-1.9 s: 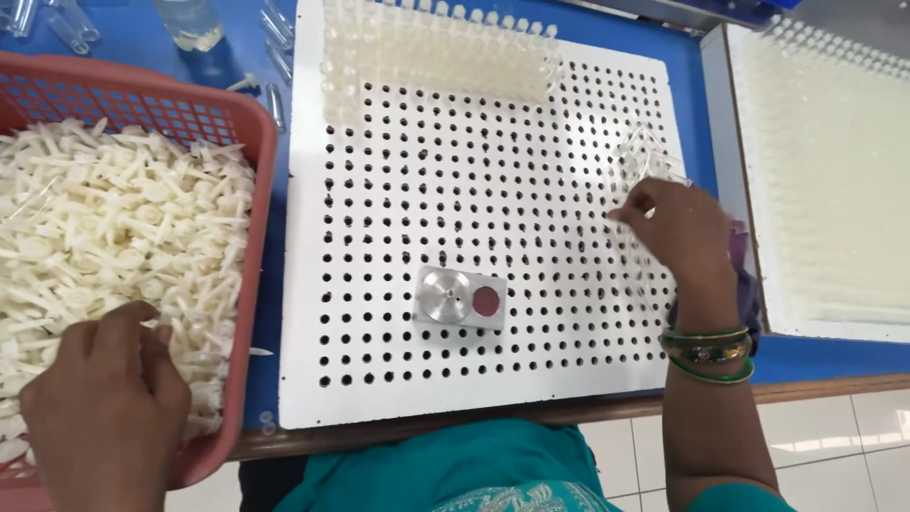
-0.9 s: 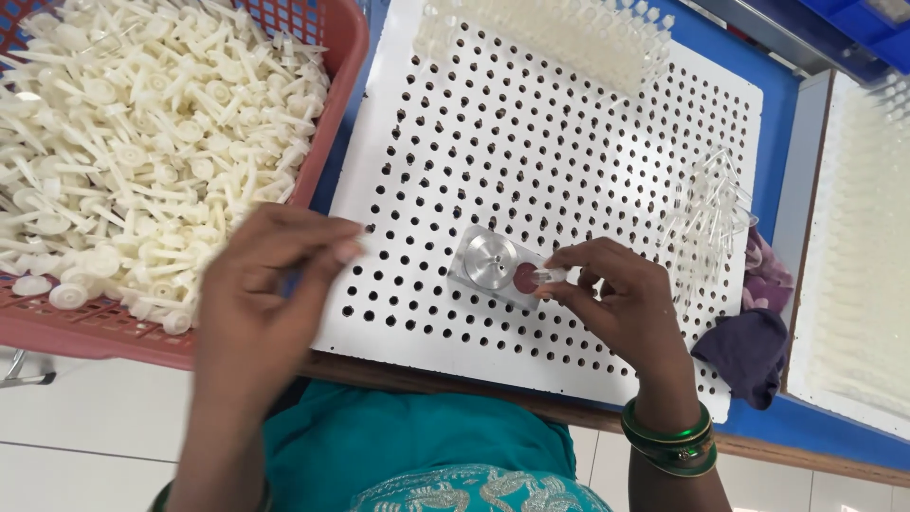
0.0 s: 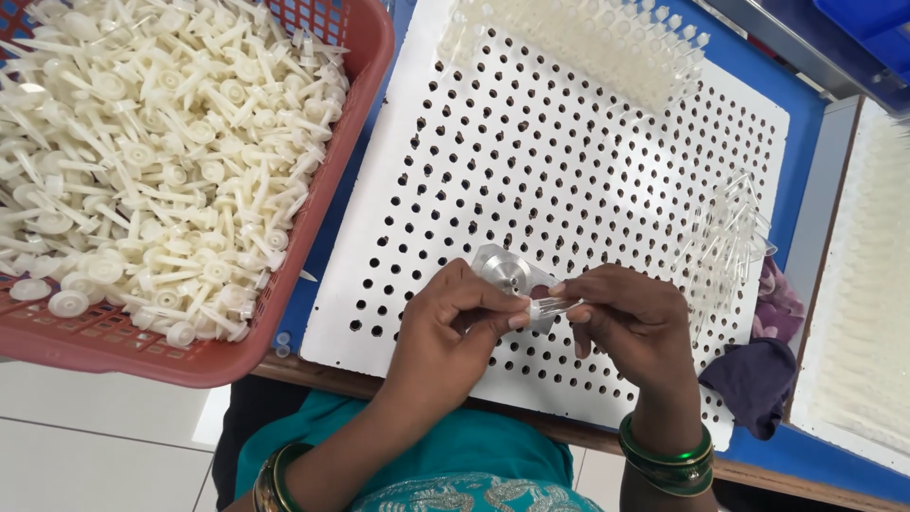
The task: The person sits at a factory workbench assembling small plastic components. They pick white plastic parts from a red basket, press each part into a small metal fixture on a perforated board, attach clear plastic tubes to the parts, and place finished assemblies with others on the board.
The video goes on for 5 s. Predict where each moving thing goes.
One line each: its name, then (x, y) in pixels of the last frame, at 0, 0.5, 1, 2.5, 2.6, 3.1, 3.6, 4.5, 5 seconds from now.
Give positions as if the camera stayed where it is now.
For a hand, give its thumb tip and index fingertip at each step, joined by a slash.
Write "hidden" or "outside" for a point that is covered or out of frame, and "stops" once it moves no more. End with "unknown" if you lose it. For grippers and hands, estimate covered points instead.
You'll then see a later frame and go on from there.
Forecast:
clear plastic tube: (560, 306) (532, 253) hidden hidden hidden hidden hidden hidden hidden
white plastic spike: (532, 310) (503, 259) hidden hidden hidden hidden hidden hidden hidden
clear plastic tube: hidden hidden hidden (575, 307) (571, 305) (593, 315) (575, 313) hidden hidden
white plastic spike: hidden hidden hidden (265, 192) (250, 196) (508, 318) (551, 320) hidden hidden
left hand: (514, 321)/(523, 313) (484, 293)/(477, 257) (241, 235)/(222, 199) (234, 205)/(251, 185) (239, 204)/(252, 182) (485, 328)/(487, 308) (521, 335)/(544, 319) (280, 239)/(271, 195) (220, 229)/(212, 174)
right hand: (576, 307)/(566, 290) (557, 236)/(543, 240) (516, 18)/outside (566, 321)/(584, 296) (561, 320)/(582, 296) (589, 325)/(600, 300) (601, 298)/(567, 303) (557, 76)/(576, 7) (687, 256)/(713, 251)

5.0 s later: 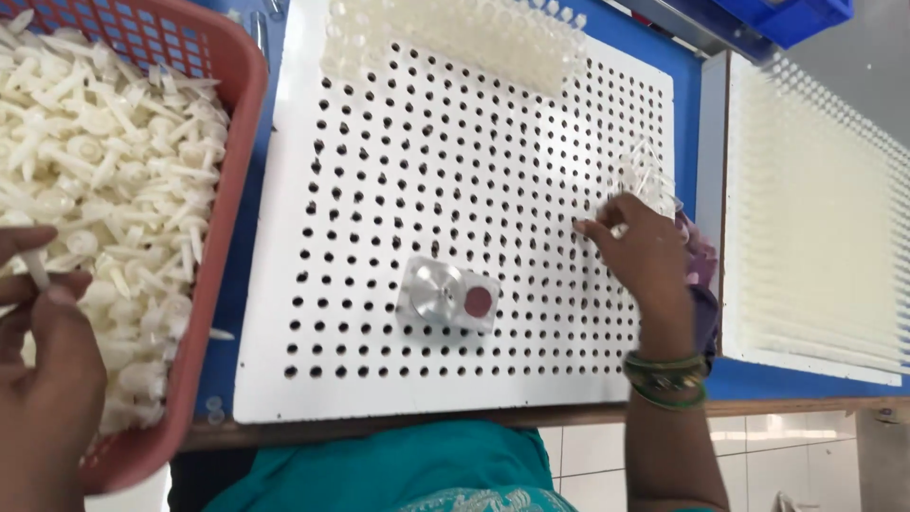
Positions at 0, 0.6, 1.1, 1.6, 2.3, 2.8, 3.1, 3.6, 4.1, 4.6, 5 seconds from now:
clear plastic tube: hidden (491, 295) (520, 311) (497, 303) (408, 72) hidden hidden hidden hidden hidden hidden
white plastic spike: (36, 267) (118, 288) (441, 330) (463, 310) (390, 80) hidden hidden hidden hidden hidden hidden
clear plastic tube: hidden hidden hidden hidden hidden hidden hidden hidden (489, 272) (508, 273) (488, 266)
white plastic spike: hidden hidden hidden hidden hidden hidden hidden (68, 251) (163, 286) (444, 292) (455, 275)
left hand: (68, 293)/(44, 234) (140, 274)/(12, 199) (432, 337)/(391, 247) (458, 329)/(442, 274) (73, 261)/outside (115, 282)/(118, 222) (140, 305)/(141, 256) (68, 270)/(82, 241) (202, 268)/(189, 237) (438, 301)/(416, 226) (435, 302)/(436, 239)
right hand: (586, 226)/(608, 217) (486, 310)/(485, 285) (524, 320)/(526, 302) (512, 290)/(492, 290) (439, 76)/(417, 65) (400, 42)/outside (563, 129)/(571, 97) (607, 249)/(629, 236) (494, 286)/(484, 259) (515, 283)/(510, 262) (504, 266)/(485, 254)

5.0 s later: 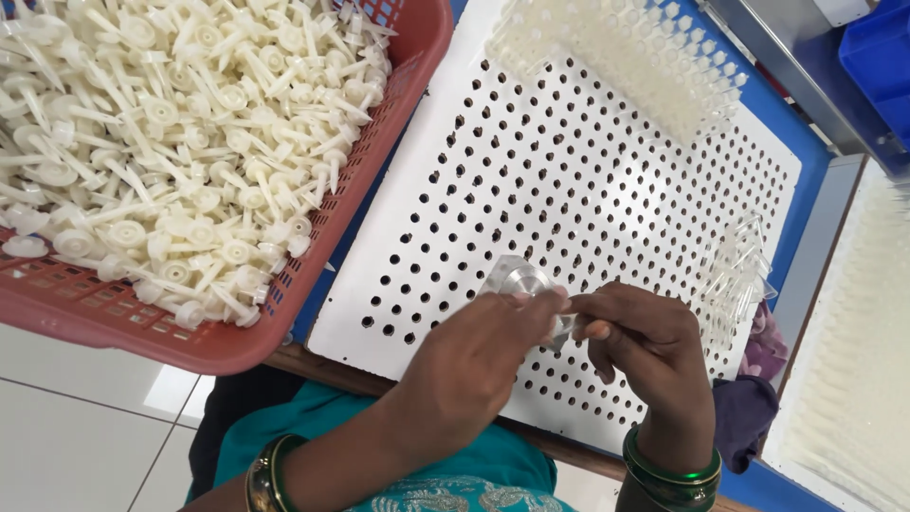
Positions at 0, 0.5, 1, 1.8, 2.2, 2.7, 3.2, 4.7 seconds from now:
clear plastic tube: (576, 319) (617, 63) hidden hidden hidden hidden hidden hidden
white plastic spike: (556, 324) (591, 65) hidden hidden hidden hidden hidden hidden
clear plastic tube: hidden hidden hidden (684, 288) (577, 329) (603, 339) (576, 332) hidden
white plastic spike: hidden hidden hidden (181, 160) (276, 193) (516, 330) (563, 337) hidden
left hand: (522, 342)/(551, 285) (273, 200)/(221, 140) (275, 233)/(270, 199) (210, 170)/(199, 141) (278, 199)/(284, 175) (519, 341)/(517, 278) (541, 350)/(559, 317) (253, 187)/(231, 173)
right hand: (593, 324)/(576, 305) (620, 74)/(636, 47) (603, 74)/(640, 13) (667, 281)/(678, 269) (565, 343)/(579, 317) (602, 351)/(605, 330) (596, 341)/(577, 317) (726, 264)/(742, 248)

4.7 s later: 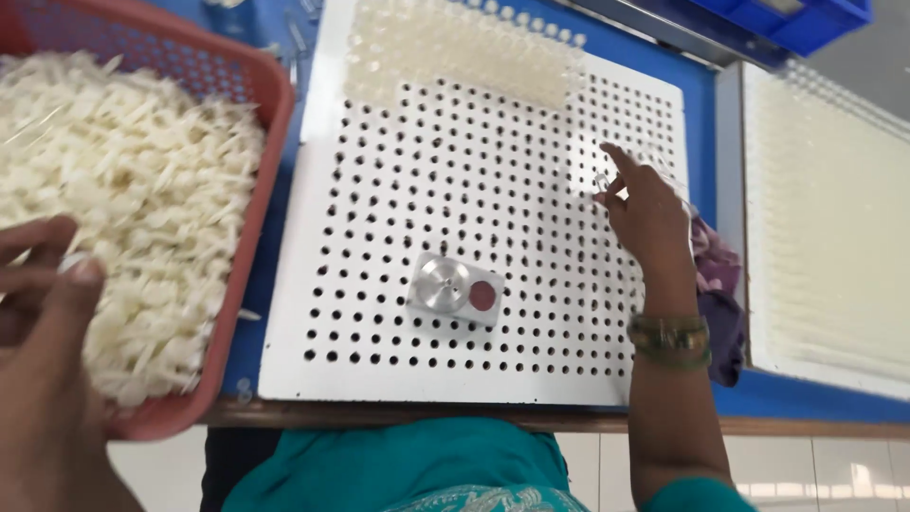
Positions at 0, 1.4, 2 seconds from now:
clear plastic tube: (606, 185) (463, 288) (429, 76)
white plastic spike: (71, 265) (430, 302) (404, 82)
left hand: (88, 277)/(67, 272) (411, 322)/(412, 263) (135, 285)/(79, 250)
right hand: (598, 200)/(605, 182) (478, 276)/(460, 280) (408, 87)/(413, 63)

